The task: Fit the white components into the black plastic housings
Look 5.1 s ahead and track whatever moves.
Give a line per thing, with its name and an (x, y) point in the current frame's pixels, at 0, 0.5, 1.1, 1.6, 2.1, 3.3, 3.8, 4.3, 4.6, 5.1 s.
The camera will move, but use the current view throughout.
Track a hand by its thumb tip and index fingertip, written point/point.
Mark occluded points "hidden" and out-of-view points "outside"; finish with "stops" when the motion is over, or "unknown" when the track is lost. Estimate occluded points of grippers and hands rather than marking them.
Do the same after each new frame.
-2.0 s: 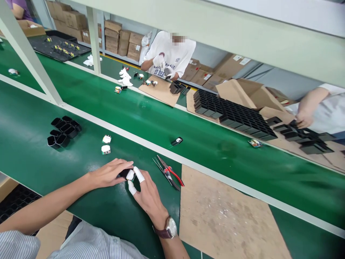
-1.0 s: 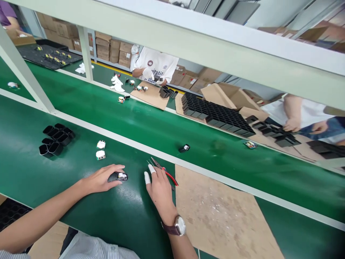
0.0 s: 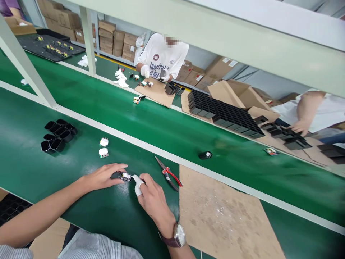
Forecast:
black plastic housing: (122, 176) (119, 176) (119, 177) (118, 177) (118, 177) (118, 177) (119, 177) (130, 178) (148, 177) (146, 124)
white component with circuit board: (126, 176) (124, 176) (125, 177) (123, 177) (123, 177) (122, 177) (123, 177) (132, 177) (148, 175) (147, 123)
metal tweezers: (134, 177) (129, 177) (130, 177) (128, 178) (129, 178) (130, 178) (131, 175) (144, 165) (148, 166) (160, 167)
left hand: (122, 181)/(128, 166) (122, 182)/(128, 167) (122, 182)/(128, 167) (122, 182)/(128, 168) (122, 181)/(128, 168) (122, 182)/(128, 167) (122, 181)/(128, 168) (123, 181)/(129, 182) (123, 164)/(122, 164) (121, 122)/(122, 121)
right hand: (143, 186)/(138, 188) (140, 184)/(135, 189) (142, 184)/(136, 187) (140, 182)/(136, 190) (141, 182)/(135, 187) (139, 182)/(135, 187) (141, 178)/(135, 177) (146, 170)/(144, 162) (151, 172)/(148, 162) (152, 173)/(147, 166)

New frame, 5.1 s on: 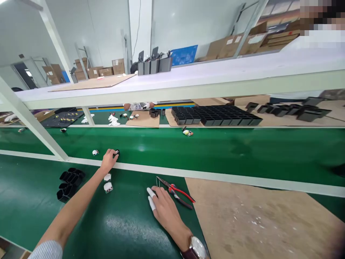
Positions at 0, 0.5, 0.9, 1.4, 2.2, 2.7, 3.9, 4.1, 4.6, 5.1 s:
black plastic housing: (116, 153) (126, 157) stops
white component with circuit board: (116, 152) (126, 156) stops
black plastic housing: (69, 191) (69, 191) (69, 191) (66, 192) (121, 195) (121, 200) (123, 202) stops
white component with circuit board: (95, 153) (103, 153) (130, 182) (127, 194) (131, 194) (135, 196) (127, 199) stops
left hand: (118, 156)/(118, 155) (102, 155)/(101, 149) (124, 182)/(126, 173) (72, 191)/(69, 188) (124, 200)/(125, 187) (124, 205)/(125, 183) (125, 205)/(128, 190) (125, 206)/(129, 191) (127, 208)/(130, 193) (129, 208)/(131, 193)
right hand: (155, 197)/(148, 190) (156, 198)/(148, 190) (164, 195)/(154, 187) (137, 203)/(134, 193) (135, 198)/(131, 190) (139, 200)/(133, 189) (136, 207)/(129, 189) stops

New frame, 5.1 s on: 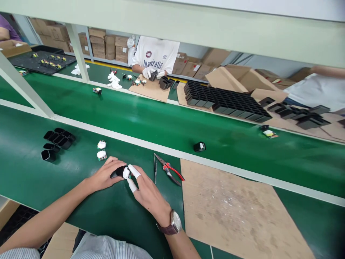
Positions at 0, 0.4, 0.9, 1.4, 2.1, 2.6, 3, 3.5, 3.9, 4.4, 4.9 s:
black plastic housing: (120, 171) (120, 172) (117, 177) (122, 176) (119, 176) (119, 176) (118, 176) (123, 177) (123, 176) (121, 165) (132, 175)
metal tweezers: (155, 169) (155, 169) (155, 169) (155, 169) (136, 177) (135, 176) (133, 175) (138, 173) (142, 172) (145, 171) (147, 166)
left hand: (123, 177)/(127, 165) (123, 179)/(128, 166) (123, 181)/(129, 169) (121, 183)/(126, 177) (123, 180)/(124, 172) (123, 180)/(124, 172) (123, 180)/(124, 171) (123, 181)/(126, 176) (123, 181)/(127, 175) (118, 161)/(117, 165) (126, 177)/(128, 178)
right hand: (133, 179)/(127, 165) (132, 180)/(126, 166) (126, 181)/(123, 173) (141, 173)/(144, 163) (149, 183)/(142, 184) (147, 183)/(141, 186) (144, 181)/(138, 183) (151, 179)/(144, 174) (148, 174)/(145, 169) (146, 173)/(144, 166) (155, 176)/(148, 172)

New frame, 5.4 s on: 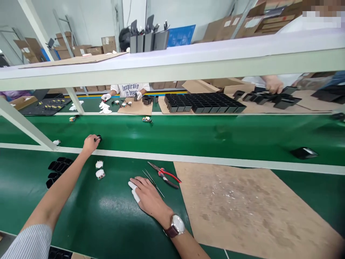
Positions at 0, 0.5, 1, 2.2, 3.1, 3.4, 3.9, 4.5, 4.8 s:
black plastic housing: (98, 139) (203, 146) stops
white component with circuit board: (98, 138) (205, 145) stops
black plastic housing: (51, 183) (53, 182) (67, 191) (118, 189) (121, 193) (119, 195) (125, 191) (129, 193) (129, 194)
white component with circuit board: (100, 173) (100, 173) (112, 182) (123, 187) (123, 190) (122, 191) (125, 189) (128, 191) (129, 192)
metal tweezers: (154, 183) (154, 183) (154, 183) (154, 183) (154, 183) (154, 183) (154, 183) (154, 183) (134, 187)
left hand: (103, 138)/(101, 140) (56, 172)/(54, 170) (65, 196)/(64, 196) (115, 192)/(117, 172) (117, 194)/(120, 177) (118, 196)/(119, 176) (116, 195)/(118, 181) (117, 195)/(119, 182) (120, 197)/(121, 181)
right hand: (138, 191)/(130, 185) (125, 186)/(120, 180) (109, 187)/(111, 184) (125, 190)/(118, 178) (124, 191)/(118, 183) (121, 195)/(117, 187) (121, 194)/(117, 184) (141, 183)/(138, 176) (140, 190)/(134, 186)

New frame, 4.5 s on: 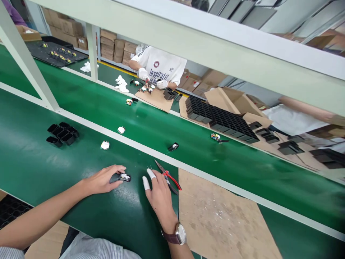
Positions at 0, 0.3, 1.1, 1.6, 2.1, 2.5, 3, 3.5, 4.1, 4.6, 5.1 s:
black plastic housing: (123, 177) (123, 178) (121, 178) (124, 178) (129, 175) (133, 147) (125, 131) (123, 126) stops
white component with circuit board: (125, 176) (125, 177) (124, 178) (123, 175) (118, 168) (114, 138) (119, 131) (123, 124) stops
black plastic housing: (54, 141) (54, 141) (54, 141) (54, 141) (54, 141) (54, 141) (54, 141) (54, 141) hidden hidden (127, 164)
white component with circuit board: (121, 129) (121, 129) (121, 129) (121, 129) (121, 129) (121, 129) (198, 153) (141, 168) (143, 184) (147, 183) (151, 182)
metal tweezers: (151, 170) (139, 179) (132, 179) (144, 170) (144, 169) (153, 175) stops
left hand: (120, 182)/(125, 169) (123, 184)/(127, 169) (123, 182)/(127, 170) (123, 183)/(127, 176) (126, 178)/(128, 177) (130, 147)/(124, 144) unknown
right hand: (148, 178)/(146, 170) (147, 185)/(141, 179) (139, 184)/(133, 187) (150, 174)/(145, 171) (146, 175)/(145, 168) (147, 176)/(148, 167) (167, 154)/(174, 150) (143, 162)/(137, 153) (130, 180)/(129, 177) (131, 185)/(135, 176) (135, 181)/(136, 176)

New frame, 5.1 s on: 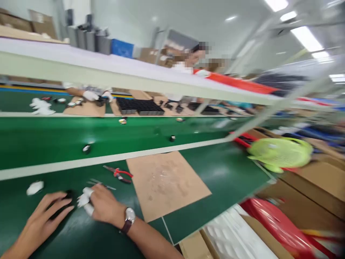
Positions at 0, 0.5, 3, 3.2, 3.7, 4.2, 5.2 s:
black plastic housing: (67, 196) (68, 201) hidden (72, 211) (77, 207) (73, 211) (72, 210)
white component with circuit board: (83, 200) (94, 199) (79, 204) (86, 206) (94, 203) (95, 205) (95, 201)
metal tweezers: (102, 185) (102, 185) (102, 185) (102, 185) (102, 185) (87, 200) (82, 200)
left hand: (70, 207)/(74, 199) (68, 210)/(66, 188) unknown
right hand: (85, 206)/(85, 199) (85, 202)/(77, 194) (75, 218)/(75, 207) (78, 212)/(70, 202) (94, 191)/(90, 180) (97, 200)/(92, 207) (94, 197)/(91, 204)

